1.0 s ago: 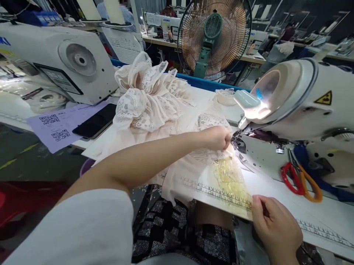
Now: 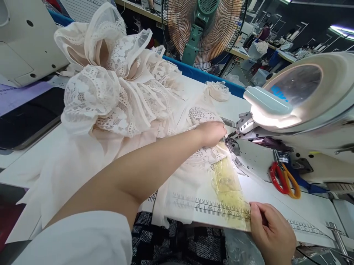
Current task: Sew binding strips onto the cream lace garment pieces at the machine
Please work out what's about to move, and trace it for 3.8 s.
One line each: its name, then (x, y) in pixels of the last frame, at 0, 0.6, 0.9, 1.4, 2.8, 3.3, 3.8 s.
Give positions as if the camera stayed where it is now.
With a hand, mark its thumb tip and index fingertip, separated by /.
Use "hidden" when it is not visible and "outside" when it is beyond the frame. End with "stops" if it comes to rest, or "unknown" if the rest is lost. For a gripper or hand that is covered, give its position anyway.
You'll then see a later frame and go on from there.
cream lace bra piece: (201, 154) (201, 149) (198, 145) (196, 144) (201, 148) (207, 152) (203, 145)
left hand: (217, 138)/(220, 139) (225, 131)/(225, 132) (225, 126)/(222, 128) (220, 133)/(218, 134) (229, 122)/(221, 125) (216, 135)/(221, 138) (227, 109)/(225, 114)

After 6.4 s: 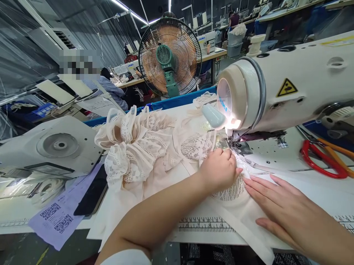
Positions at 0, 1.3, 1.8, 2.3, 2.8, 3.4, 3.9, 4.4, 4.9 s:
cream lace bra piece: (213, 163) (210, 156) (215, 156) (215, 154) (216, 152) (212, 145) (212, 141) (211, 137) (208, 130)
left hand: (243, 170)/(232, 160) (246, 177)/(236, 162) (241, 191)/(227, 159) (234, 189)/(217, 157) (232, 183)/(217, 155) (224, 175)/(213, 150) (217, 163)/(210, 145) (216, 158)/(208, 144) (222, 152)/(211, 144)
right hand: (255, 217)/(241, 189) (258, 210)/(245, 186) (254, 196)/(245, 177) (253, 190)/(244, 176) (255, 183)/(245, 178) (244, 180)/(239, 174) (239, 174)/(234, 163) (242, 177)/(235, 168) (249, 181)/(241, 173)

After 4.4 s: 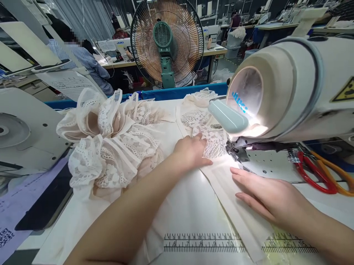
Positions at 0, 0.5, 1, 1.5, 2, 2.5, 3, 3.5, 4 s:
cream lace bra piece: (209, 140) (207, 132) (207, 135) (204, 127) (201, 122) (200, 120) (197, 116) (196, 115) (198, 113)
left hand: (212, 164)/(204, 146) (220, 158)/(209, 147) (247, 206)/(238, 195) (232, 185)/(229, 188) (245, 198)/(231, 184) (235, 184)/(228, 173) (230, 172)/(222, 164) (215, 157)/(216, 143) (207, 138)/(209, 125)
right hand: (242, 190)/(234, 177) (251, 196)/(240, 184) (270, 224)/(260, 213) (259, 206)/(250, 195) (249, 190)/(240, 175) (245, 188)/(239, 170) (253, 196)/(244, 177) (254, 196)/(245, 183) (259, 198)/(243, 185)

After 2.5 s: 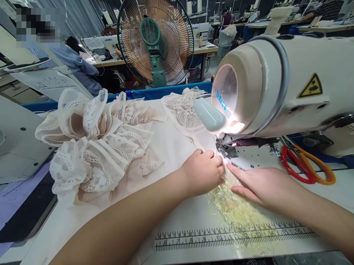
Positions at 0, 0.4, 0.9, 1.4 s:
left hand: (224, 181)/(217, 171) (219, 170)/(212, 162) (205, 156)/(205, 142) (197, 137)/(199, 124)
right hand: (234, 184)/(228, 167) (240, 191)/(232, 173) (241, 192)/(233, 179) (246, 193)/(232, 181)

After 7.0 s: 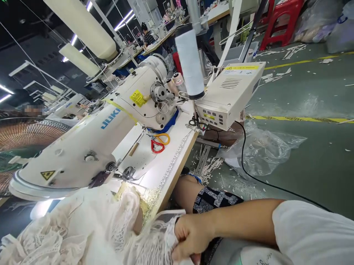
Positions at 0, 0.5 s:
cream lace bra piece: (141, 236) (122, 236)
right hand: (174, 264)/outside (153, 232)/(162, 215)

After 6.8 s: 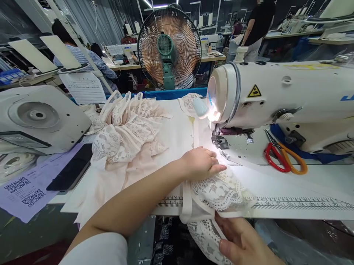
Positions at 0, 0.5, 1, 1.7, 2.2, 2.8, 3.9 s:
cream lace bra piece: (213, 197) (206, 187) (203, 179) (201, 175) (201, 181) (199, 179) (196, 161)
left hand: (225, 168)/(216, 170) (222, 160)/(216, 161) (221, 161)/(215, 155) (210, 162)/(213, 154) (217, 185)/(214, 180) (215, 175)/(219, 171) (207, 149)/(211, 150)
right hand: (221, 243)/(200, 196) (212, 211)/(198, 177) (205, 200)/(192, 173) (221, 196)/(205, 181) (246, 185)/(229, 182) (242, 186)/(225, 180) (233, 171)/(217, 160)

